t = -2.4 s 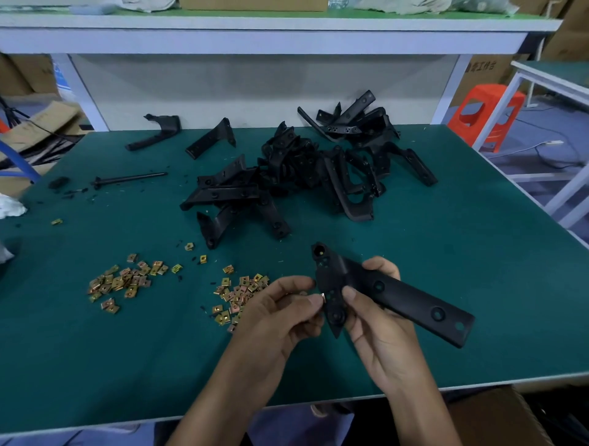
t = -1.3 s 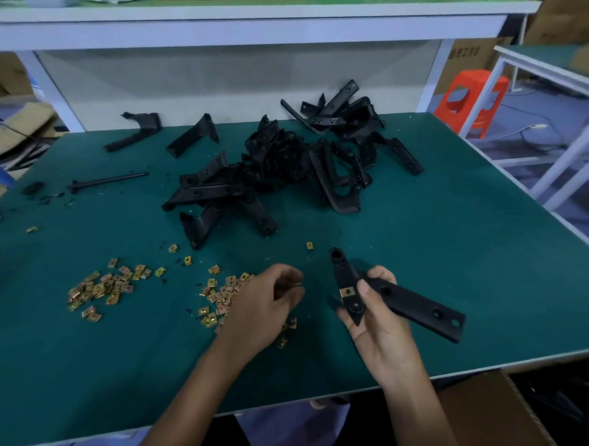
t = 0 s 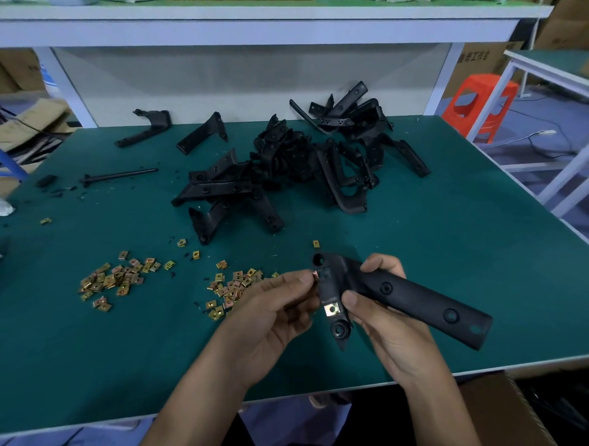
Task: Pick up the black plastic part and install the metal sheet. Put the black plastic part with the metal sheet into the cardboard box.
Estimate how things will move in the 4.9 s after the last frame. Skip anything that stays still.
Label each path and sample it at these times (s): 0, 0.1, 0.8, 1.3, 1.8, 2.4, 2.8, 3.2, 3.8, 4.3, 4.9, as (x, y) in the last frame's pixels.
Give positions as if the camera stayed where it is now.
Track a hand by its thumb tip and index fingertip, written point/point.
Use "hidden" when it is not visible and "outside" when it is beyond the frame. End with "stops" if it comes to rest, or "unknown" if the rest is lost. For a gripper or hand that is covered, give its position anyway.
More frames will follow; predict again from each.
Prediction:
black plastic bracket: (396, 292) (396, 295) outside hidden hidden hidden hidden hidden hidden hidden hidden
black plastic bracket: (268, 211) (268, 211) (268, 211) (268, 211) (268, 211) (307, 186) (363, 323) (377, 282) (389, 284) (388, 289) (388, 291)
left hand: (314, 281)/(323, 280) (316, 284)/(324, 284) (355, 344)/(381, 347) (298, 312)/(308, 307) (236, 320)/(254, 311) (224, 301)/(240, 296) (323, 339)/(322, 320) (300, 275)/(298, 274) (322, 284)/(325, 277) (337, 288)/(339, 282) (332, 289)/(338, 283)
right hand: (343, 298)/(363, 272) (337, 305)/(360, 278) outside (374, 275)/(374, 261) (284, 255)/(285, 254) (328, 201)/(325, 195) (379, 366)/(393, 291) (378, 274)/(360, 259) (361, 272)/(362, 254) (355, 279)/(357, 254) (351, 280)/(355, 256)

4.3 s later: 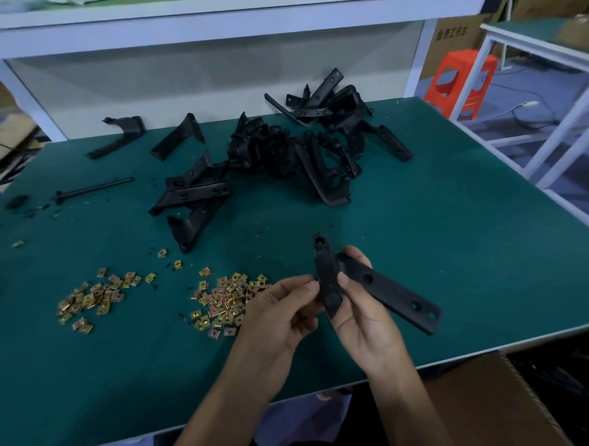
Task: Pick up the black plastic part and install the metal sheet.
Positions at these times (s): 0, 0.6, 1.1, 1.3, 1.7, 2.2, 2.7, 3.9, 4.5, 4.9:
black plastic bracket: (373, 282) (373, 284) (368, 286) (361, 292) (370, 291) (366, 292) (367, 293) outside hidden hidden
black plastic bracket: (315, 181) (315, 181) (315, 181) (315, 181) (315, 181) (315, 181) (315, 181) (315, 181) (315, 181) (313, 167)
brass metal clip: hidden (313, 285) (310, 297) (310, 304) (318, 294) (312, 301) (316, 303) outside hidden hidden
brass metal clip: hidden hidden hidden hidden hidden hidden (293, 274) outside hidden hidden
left hand: (319, 288)/(321, 281) (313, 289)/(319, 283) (308, 301)/(305, 286) (311, 305)/(307, 287) (265, 272)/(262, 262) (273, 269)/(277, 260) (293, 281)/(294, 270) (345, 324)/(368, 321) (275, 309)/(289, 306) (243, 310)/(255, 306)
right hand: (337, 276)/(339, 249) (333, 278)/(337, 251) (321, 284)/(330, 256) (313, 293)/(323, 264) (325, 287)/(335, 262) (321, 292)/(328, 266) (324, 293)/(329, 265) outside/(585, 335) (390, 247)/(391, 236) (310, 195)/(326, 183)

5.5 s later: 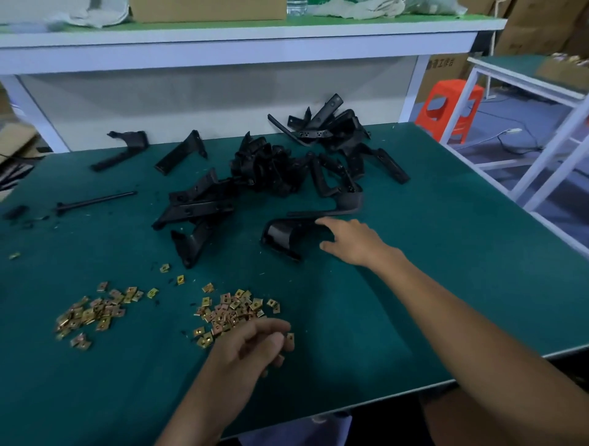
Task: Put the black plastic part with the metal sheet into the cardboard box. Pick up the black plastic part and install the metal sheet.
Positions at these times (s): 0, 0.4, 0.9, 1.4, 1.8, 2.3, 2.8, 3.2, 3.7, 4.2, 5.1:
black plastic bracket: (293, 230) (309, 296) (400, 338) (376, 305) (370, 310) (372, 308) (359, 312) (372, 307) (367, 309) (367, 314) (387, 348)
brass metal clip: hidden hidden hidden hidden hidden (314, 312) (307, 330) (326, 308) (319, 326) (318, 337) (325, 364)
brass metal clip: hidden hidden hidden hidden hidden hidden hidden hidden (297, 294) (310, 300) (332, 328)
left hand: (274, 334)/(289, 330) (296, 327)/(286, 276) (331, 325)/(338, 346) (277, 298)/(279, 299) (319, 314)/(327, 309) (308, 318)/(312, 304) (305, 335)/(310, 305) (273, 298)/(278, 289) (295, 298)/(300, 292) (308, 304)/(312, 288) (338, 337)/(327, 308)
right hand: (322, 241)/(317, 221) (350, 277)/(350, 273) (383, 328)/(370, 301) (388, 287)/(349, 275) (338, 315)/(333, 287) (337, 314)/(333, 288) (324, 326)/(323, 299) (334, 310)/(341, 298) (336, 316)/(333, 305) (332, 319)/(325, 305) (347, 353)/(349, 342)

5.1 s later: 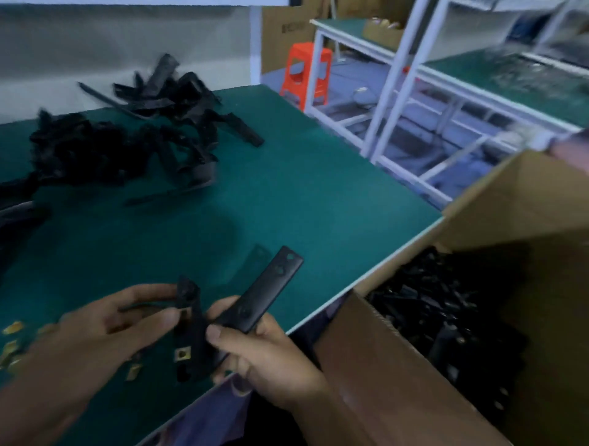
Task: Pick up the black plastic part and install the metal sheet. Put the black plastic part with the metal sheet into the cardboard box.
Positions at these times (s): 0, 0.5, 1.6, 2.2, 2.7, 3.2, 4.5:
black plastic bracket: (186, 188) (186, 188) (243, 219) (284, 246) (241, 277) (241, 281) (226, 282)
brass metal clip: hidden hidden hidden hidden (175, 313) (181, 308) (195, 327)
left hand: (186, 321)/(179, 293) (153, 311)/(172, 298) (155, 334)/(154, 310) (150, 326)/(162, 312) (167, 317)/(169, 309) (175, 310)/(171, 308) (97, 331)/(96, 326)
right hand: (206, 332)/(207, 321) (426, 284)/(416, 278) (213, 225)/(237, 219) (252, 251)/(244, 249) (202, 272)/(190, 254) (194, 284)/(188, 256) (190, 289)/(180, 271)

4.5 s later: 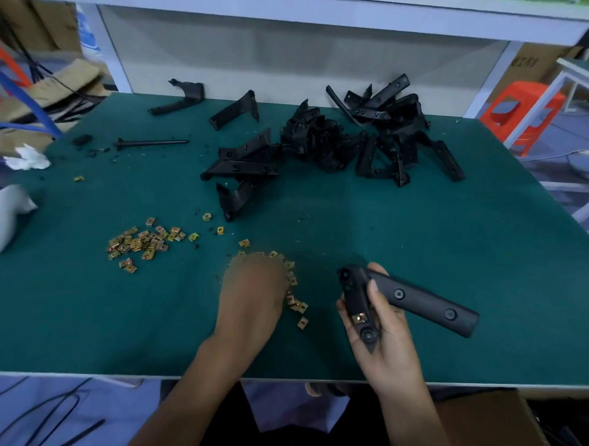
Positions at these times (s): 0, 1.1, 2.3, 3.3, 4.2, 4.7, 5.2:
black plastic bracket: (395, 166) (395, 166) (395, 166) (395, 166) (376, 178) (449, 239) (464, 281)
black plastic bracket: (365, 159) (365, 159) (365, 159) (365, 159) (352, 166) (343, 186) (343, 186)
left hand: (284, 276)/(282, 271) (334, 288)/(340, 278) (343, 286)/(340, 272) (370, 326)/(385, 326) (302, 315)/(310, 321) (290, 306)/(292, 301) (311, 323)/(310, 318)
right hand: (368, 284)/(366, 265) (363, 286)/(364, 260) (358, 284)/(358, 259) outside (362, 171)/(378, 199) (488, 249)/(459, 249) (436, 279)/(446, 266)

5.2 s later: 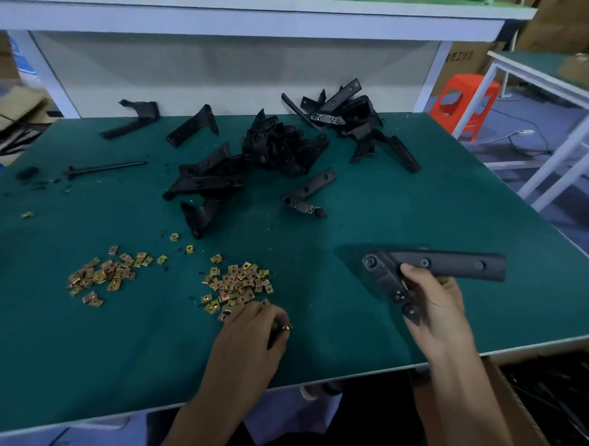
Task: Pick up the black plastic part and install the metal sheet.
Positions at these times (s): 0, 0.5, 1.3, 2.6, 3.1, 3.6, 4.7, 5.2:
black plastic bracket: (428, 265) (389, 278) (374, 294) (379, 295) (376, 294) (376, 295) stops
brass metal clip: (286, 327) (298, 315) (318, 294) (329, 297) (330, 299) (331, 300) (336, 307) (329, 307)
brass metal clip: hidden hidden hidden hidden hidden (287, 271) (317, 274) (316, 274)
left hand: (291, 328)/(289, 324) (293, 322)/(295, 321) (313, 295)/(317, 285) (257, 280)/(262, 276) (276, 286)/(273, 280) (285, 258)/(285, 271) (312, 279)/(314, 266) (317, 282)/(323, 273)
right hand: (401, 267)/(409, 254) (368, 269)/(367, 254) (335, 292)/(322, 281) (341, 287)/(331, 282) (342, 283)/(322, 278) (341, 284)/(320, 279) (343, 286)/(316, 275) (338, 286)/(318, 282)

